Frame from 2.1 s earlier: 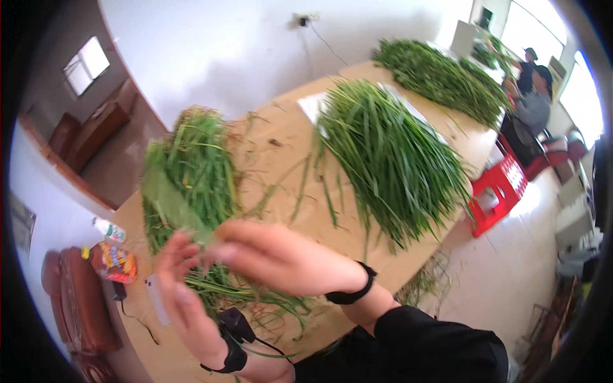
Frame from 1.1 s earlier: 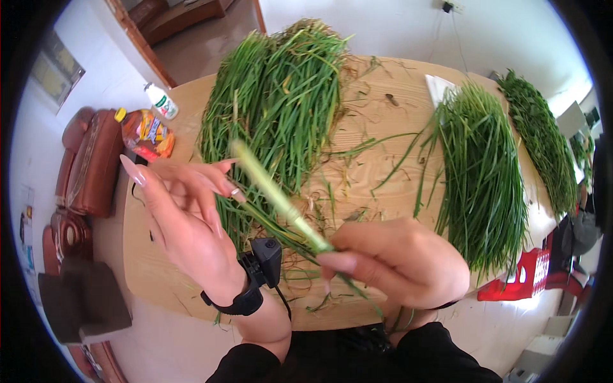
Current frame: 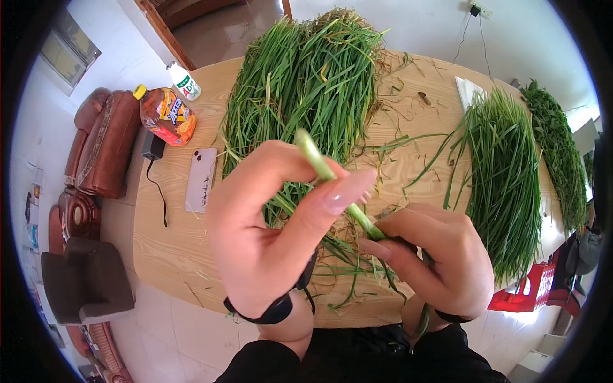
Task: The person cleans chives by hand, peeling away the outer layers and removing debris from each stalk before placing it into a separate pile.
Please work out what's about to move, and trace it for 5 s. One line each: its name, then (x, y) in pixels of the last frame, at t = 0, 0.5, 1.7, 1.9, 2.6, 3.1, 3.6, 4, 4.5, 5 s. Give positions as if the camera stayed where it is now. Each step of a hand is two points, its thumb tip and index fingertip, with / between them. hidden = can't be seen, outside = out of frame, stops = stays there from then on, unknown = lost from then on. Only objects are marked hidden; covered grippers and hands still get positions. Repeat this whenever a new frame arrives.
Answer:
green chive stalk: (374, 233) (375, 240) (360, 227) (360, 207) (358, 217) (374, 217) (364, 247) (383, 211) (284, 185) (307, 124)
left hand: (297, 163)/(310, 146) (107, 166)/(121, 137) (212, 170)/(245, 117) (340, 209)/(311, 146) (370, 214)/(356, 199) (135, 170)/(185, 147) (153, 159)/(178, 144) (180, 143)/(151, 119) (143, 163)/(162, 130) (147, 158)/(156, 135)
right hand: (375, 251)/(384, 236) (376, 257)/(387, 244) (368, 240)/(352, 261) (362, 237)/(352, 245) (355, 241)/(342, 208) (375, 239)/(372, 206) (364, 261)/(357, 223) (387, 230)/(364, 205) (398, 207)/(391, 199) (485, 134)/(469, 139)

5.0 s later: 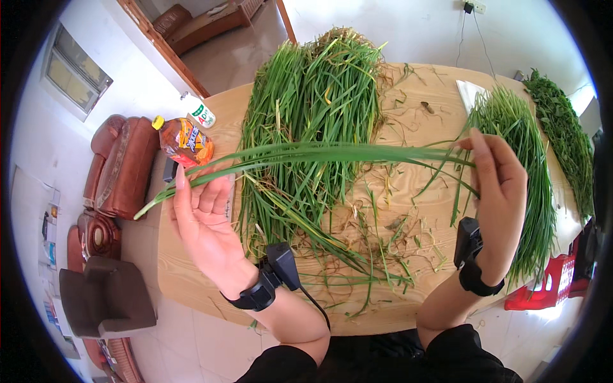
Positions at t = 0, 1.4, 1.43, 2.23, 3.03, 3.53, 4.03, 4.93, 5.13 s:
green chive stalk: (311, 230) (311, 230) (311, 230) (286, 188) (315, 180) (333, 190) (335, 199) (356, 220) (384, 197)
left hand: (176, 185)/(182, 165) (257, 162)/(264, 151) (250, 162)/(257, 153) (191, 173)/(206, 164) (270, 185)/(276, 176) (151, 203)/(173, 188) (116, 360)/(89, 351) (275, 196)/(276, 192) (122, 305)/(122, 298)
right hand: (476, 141)/(463, 147) (551, 131)/(563, 125) (547, 134)/(558, 127) (289, 204)/(295, 188) (326, 202)/(331, 188) (364, 193)/(357, 196) (360, 205)/(360, 203) (389, 246)/(393, 212) (418, 214)/(421, 184)

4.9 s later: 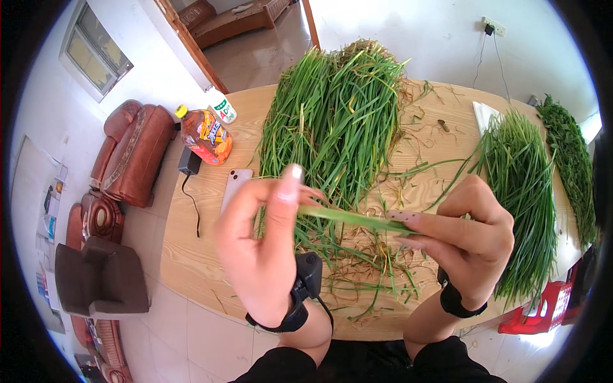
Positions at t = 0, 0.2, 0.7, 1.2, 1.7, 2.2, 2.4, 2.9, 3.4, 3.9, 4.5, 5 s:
green chive stalk: (378, 223) (404, 204) (398, 203) (374, 217) (351, 222) (357, 210) (365, 214) (370, 237) (397, 211) (416, 194) (320, 194) (265, 127)
left hand: (306, 192)/(304, 189) (128, 287)/(129, 281) (162, 324)/(133, 253) (323, 187)/(323, 186) (245, 175)/(291, 189) (289, 179)/(303, 186) (286, 177)/(307, 189) (301, 189)/(310, 204) (267, 209)/(281, 209) (125, 336)/(114, 300) (208, 169)/(230, 149) (166, 187)/(172, 164)
right hand: (407, 249)/(415, 217) (435, 221)/(442, 193) (423, 220)/(429, 194) (384, 243)/(393, 218) (365, 243)/(372, 224) (370, 225)/(374, 207) (379, 225)/(379, 212) (367, 251)/(366, 233) (409, 221)/(408, 207) (439, 186)/(400, 213) (393, 214)/(386, 209) (437, 172)/(435, 167)

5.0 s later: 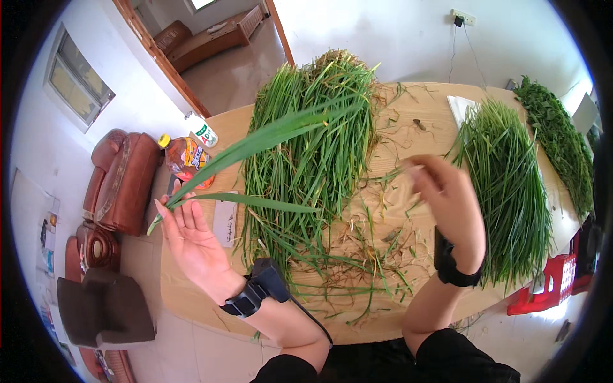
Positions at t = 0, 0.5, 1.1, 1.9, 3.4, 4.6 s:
green chive stalk: (244, 150) (269, 170) (482, 164) hidden hidden hidden
green chive stalk: hidden hidden hidden (287, 239) (342, 231) (393, 236)
left hand: (160, 214)/(163, 192) (167, 203)/(174, 186) (208, 189)/(226, 160) (146, 237)/(152, 225) (162, 214)/(179, 207) (342, 263)/(341, 239)
right hand: (410, 173)/(408, 167) (390, 230)/(418, 217) (497, 197)/(493, 185) (286, 236)/(296, 225) (371, 241)/(372, 226) (417, 237)/(410, 214)

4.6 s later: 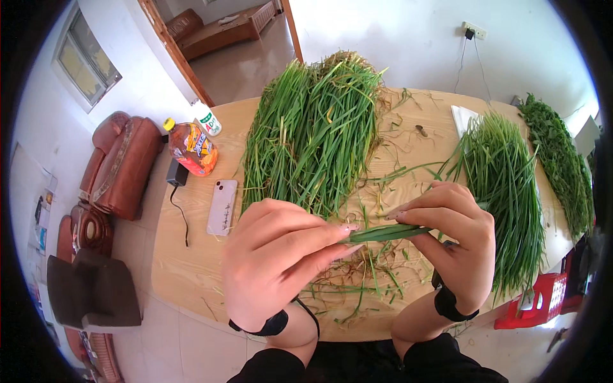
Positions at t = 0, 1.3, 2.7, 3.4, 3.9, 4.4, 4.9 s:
green chive stalk: (388, 233) (431, 182) (467, 186) (388, 153) (453, 152) (443, 152) (452, 167)
left hand: (337, 256)/(337, 232) (364, 207)/(358, 206) (342, 195)/(331, 158) (406, 242)/(387, 231) (257, 164)/(235, 141) (386, 221)/(377, 218) (380, 215)/(380, 191)
right hand: (411, 237)/(407, 213) (400, 190)/(395, 179) (451, 179)/(445, 178) (396, 180)/(397, 193) (456, 154)/(442, 170) (424, 172)/(422, 163) (435, 163)/(416, 160)

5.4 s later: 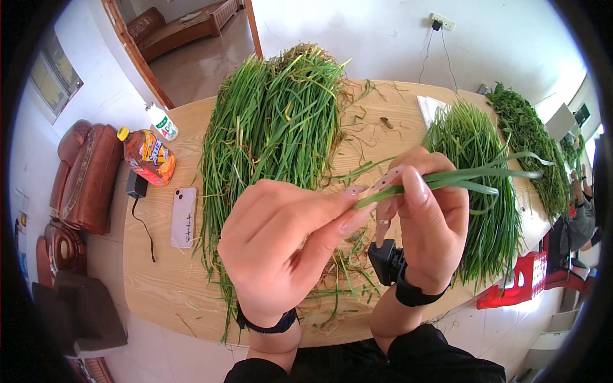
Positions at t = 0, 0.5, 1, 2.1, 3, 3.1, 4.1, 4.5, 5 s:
green chive stalk: (433, 182) (419, 205) (412, 202) (431, 211) (418, 208) (423, 207) (458, 292) hidden hidden
left hand: (348, 210)/(341, 196) (311, 188)/(316, 198) (321, 206)/(323, 191) (333, 239)/(336, 203) (334, 236)/(329, 198) (339, 232)/(337, 204) (401, 273)/(380, 276) (175, 181)/(194, 169) (163, 188)/(176, 172)
right hand: (411, 187)/(396, 170) (373, 214)/(367, 200) (385, 211)/(381, 192) (389, 226)/(393, 208) (398, 197)/(380, 189) (394, 198)/(378, 187) (457, 299)/(461, 292) (517, 172)/(531, 163) (362, 162)/(368, 156)

